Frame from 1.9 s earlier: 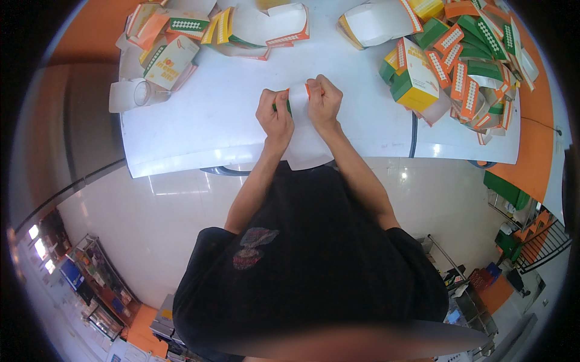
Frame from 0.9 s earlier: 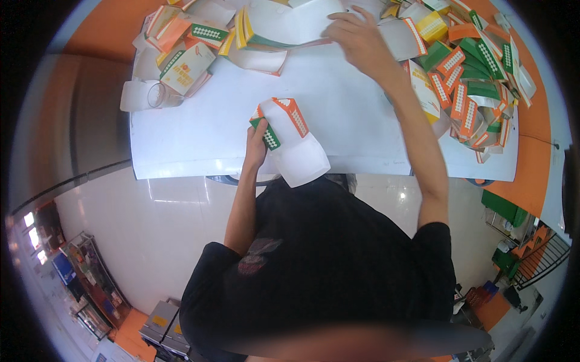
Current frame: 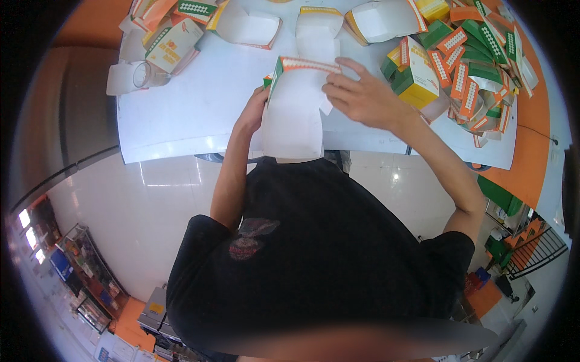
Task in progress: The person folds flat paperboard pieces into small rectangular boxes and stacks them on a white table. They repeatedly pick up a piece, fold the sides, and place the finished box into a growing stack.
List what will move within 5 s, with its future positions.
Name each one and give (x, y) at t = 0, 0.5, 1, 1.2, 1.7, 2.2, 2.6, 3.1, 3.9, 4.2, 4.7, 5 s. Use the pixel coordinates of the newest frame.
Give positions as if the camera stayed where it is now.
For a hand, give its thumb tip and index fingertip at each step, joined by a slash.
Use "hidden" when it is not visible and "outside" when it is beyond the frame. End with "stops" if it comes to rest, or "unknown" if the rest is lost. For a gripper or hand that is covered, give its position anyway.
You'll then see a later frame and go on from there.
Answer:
stack of nested paperboard boxes: (271, 89) (288, 79) (282, 77) (288, 101) (290, 103) (299, 125) (292, 123) (300, 135) (261, 109) (256, 102) (250, 89) (254, 79)
orange, green and white paperboard box: (297, 107) (300, 118) (291, 113) (297, 137) (303, 138) (303, 153) (295, 145) hidden hidden hidden hidden hidden
orange, green and white paperboard box: (319, 33) (319, 33) (319, 33) (319, 33) (319, 33) (319, 33) (319, 33) (319, 33) (319, 39) (325, 66) (291, 103) (275, 107)
left hand: (274, 85)/(284, 87) (274, 85)/(284, 87) (274, 88)/(279, 87) (273, 86)/(277, 84) (283, 109)/(272, 79) (286, 131)/(283, 93) (267, 128)/(270, 101) (299, 106)/(294, 105) (221, 83)/(232, 89) (210, 85)/(211, 79) (221, 83)/(225, 78) (231, 80)/(234, 77)
right hand: (342, 100)/(331, 95) (287, 169)/(284, 144) (290, 167)/(280, 143) (286, 172)/(279, 148) (323, 129)/(333, 92) (345, 91)/(313, 107) (342, 122)/(311, 91) (323, 101)/(314, 108) (314, 65)/(320, 59) (351, 63)/(339, 59) (294, 111)/(286, 101) (276, 148)/(260, 129)

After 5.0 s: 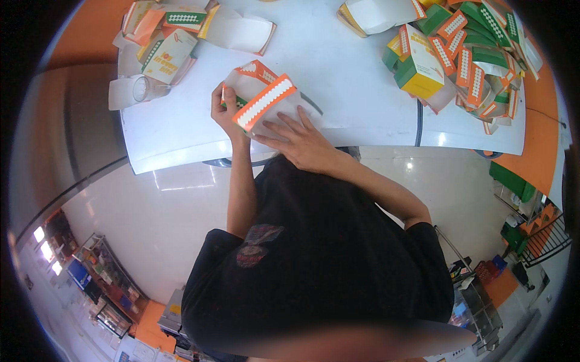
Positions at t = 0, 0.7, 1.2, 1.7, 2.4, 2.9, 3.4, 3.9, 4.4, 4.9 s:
stack of nested paperboard boxes: (252, 83) (261, 85) (267, 87) (297, 98) (294, 103) (250, 125) (263, 118) (272, 81) (271, 83) (286, 102)
orange, green and white paperboard box: (275, 110) (285, 111) (287, 104) (298, 103) hidden hidden hidden hidden hidden hidden
orange, green and white paperboard box: (238, 30) (238, 30) (238, 30) (238, 30) (238, 30) (243, 30) (258, 36) (299, 101) (291, 99) hidden
left hand: (228, 87)/(232, 83) (239, 81)/(238, 79) (275, 114)/(250, 81) (265, 75)/(271, 62) (284, 89)/(278, 77) (219, 125)/(225, 123) (233, 88)/(237, 90) (268, 91)/(247, 61) (281, 103)/(245, 67) (277, 79)/(268, 77)
right hand: (281, 151)/(263, 133) (282, 155)/(275, 125) (288, 154)/(282, 129) (316, 52)/(288, 60) (302, 55)/(301, 74) (204, 27)/(215, 22) (276, 89)/(263, 84) (304, 139)/(298, 124) (327, 64)/(316, 44) (285, 54)/(289, 69)

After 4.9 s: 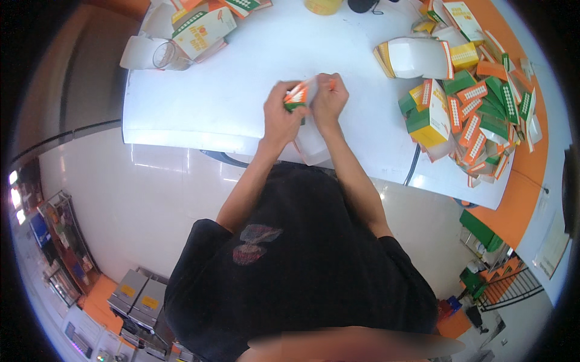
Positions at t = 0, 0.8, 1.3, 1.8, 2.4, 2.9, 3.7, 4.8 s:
stack of nested paperboard boxes: (308, 118) (305, 118) (306, 117) (270, 105) (264, 90) (258, 89) (262, 90) (296, 92)
orange, green and white paperboard box: (245, 5) (245, 5) outside outside (292, 122) (304, 122) (296, 94) (308, 109)
left hand: (310, 94)/(300, 88) (307, 115)/(298, 99) (299, 116)/(294, 107) (262, 106)/(256, 104) (304, 127)/(302, 116) (290, 109)/(285, 100) (278, 102)/(267, 95) (303, 104)/(271, 75)
right hand: (322, 72)/(319, 87) (335, 72)/(313, 79) (208, 0)/outside outside (316, 128)/(312, 129) (325, 153)/(325, 149) (284, 121)/(283, 101) (321, 122)/(324, 103)

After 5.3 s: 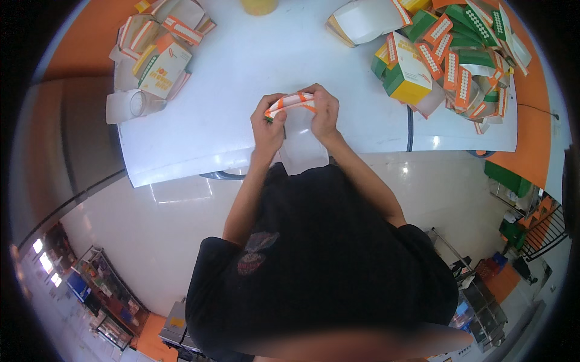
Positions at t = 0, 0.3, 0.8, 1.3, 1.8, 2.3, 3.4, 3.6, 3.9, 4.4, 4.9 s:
stack of nested paperboard boxes: (297, 129) (299, 134) (294, 136) (297, 128) (343, 117) (350, 98) (307, 78) (305, 80) (309, 79) (308, 96) (306, 87)
orange, green and white paperboard box: (183, 31) (183, 31) (183, 31) (173, 23) (248, 95) (268, 109) (306, 121) (301, 126) (299, 125) (276, 136) (293, 130)
left hand: (287, 105)/(281, 98) (278, 101)/(280, 110) (254, 87)/(266, 83) (189, 23)/(158, 24) (238, 62)/(242, 50) (261, 104)/(216, 85) (279, 96)/(285, 89) (281, 96)/(279, 80) (292, 105)/(269, 76) (268, 112)/(271, 104) (276, 108)/(276, 98)
right hand: (312, 91)/(300, 94) (307, 93)/(306, 100) (300, 116)/(298, 107) (304, 128)/(302, 116) (355, 111)/(349, 110) (359, 95)/(357, 94) (330, 102)/(316, 93) (340, 108)/(313, 92) (323, 146)/(335, 82) (316, 125)/(334, 80) (321, 120)/(326, 78)

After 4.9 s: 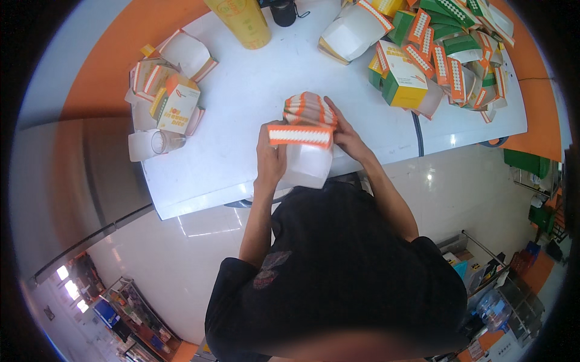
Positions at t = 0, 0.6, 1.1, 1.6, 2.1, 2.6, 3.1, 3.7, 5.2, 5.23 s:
stack of nested paperboard boxes: (310, 111) (305, 108) (293, 122) (293, 132) (299, 150) (306, 160) (308, 159) (307, 159) (321, 111) (321, 106)
orange, green and white paperboard box: (303, 154) (294, 144) (294, 161) (301, 164) (308, 171) hidden hidden hidden hidden hidden
orange, green and white paperboard box: (178, 105) (178, 105) (178, 105) (178, 105) (178, 105) (178, 105) (178, 105) (178, 105) (182, 93) (182, 92)
left hand: (285, 135)/(284, 126) (296, 146)/(281, 121) (285, 153)/(283, 142) (292, 154)/(280, 139) (285, 176)/(279, 137) (281, 130)/(287, 137) (290, 125)/(286, 138) (285, 121)/(284, 134) (186, 109)/(170, 97) (186, 109)/(171, 98)
right hand: (328, 140)/(327, 99) (306, 150)/(328, 101) (308, 153)/(321, 121) (305, 166)/(312, 122) (324, 149)/(310, 109) (318, 131)/(314, 127) (316, 122)/(316, 131) (312, 117)/(309, 129) (325, 127)/(327, 107) (324, 121)/(327, 103)

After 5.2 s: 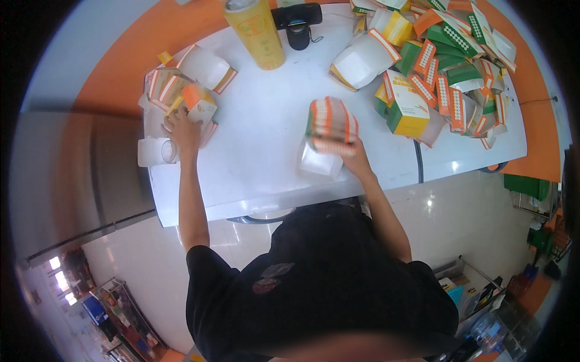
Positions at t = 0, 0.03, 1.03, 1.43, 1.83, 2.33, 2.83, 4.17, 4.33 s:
stack of nested paperboard boxes: (328, 136) (328, 131) (333, 98) (323, 123) (317, 129) (319, 145) (320, 149) (335, 174) (331, 173)
orange, green and white paperboard box: (197, 106) (197, 105) (341, 144) (351, 120) (345, 161) (360, 159) (359, 172) (338, 211) (334, 205)
left hand: (198, 122)/(184, 109) (198, 121)/(185, 109) (274, 111)/(275, 130) (317, 122)/(311, 117) (323, 178)/(302, 147) (333, 189)/(308, 156) (325, 176)/(304, 154) (321, 214)/(309, 156) (321, 215)/(307, 147)
right hand: (331, 151)/(334, 132) (330, 145)/(334, 128) (343, 137)/(349, 122) (350, 143)/(347, 132) (353, 171)/(354, 159) (349, 170)/(350, 161) (349, 176)/(351, 164) (355, 201)/(346, 138) (351, 189)/(336, 141)

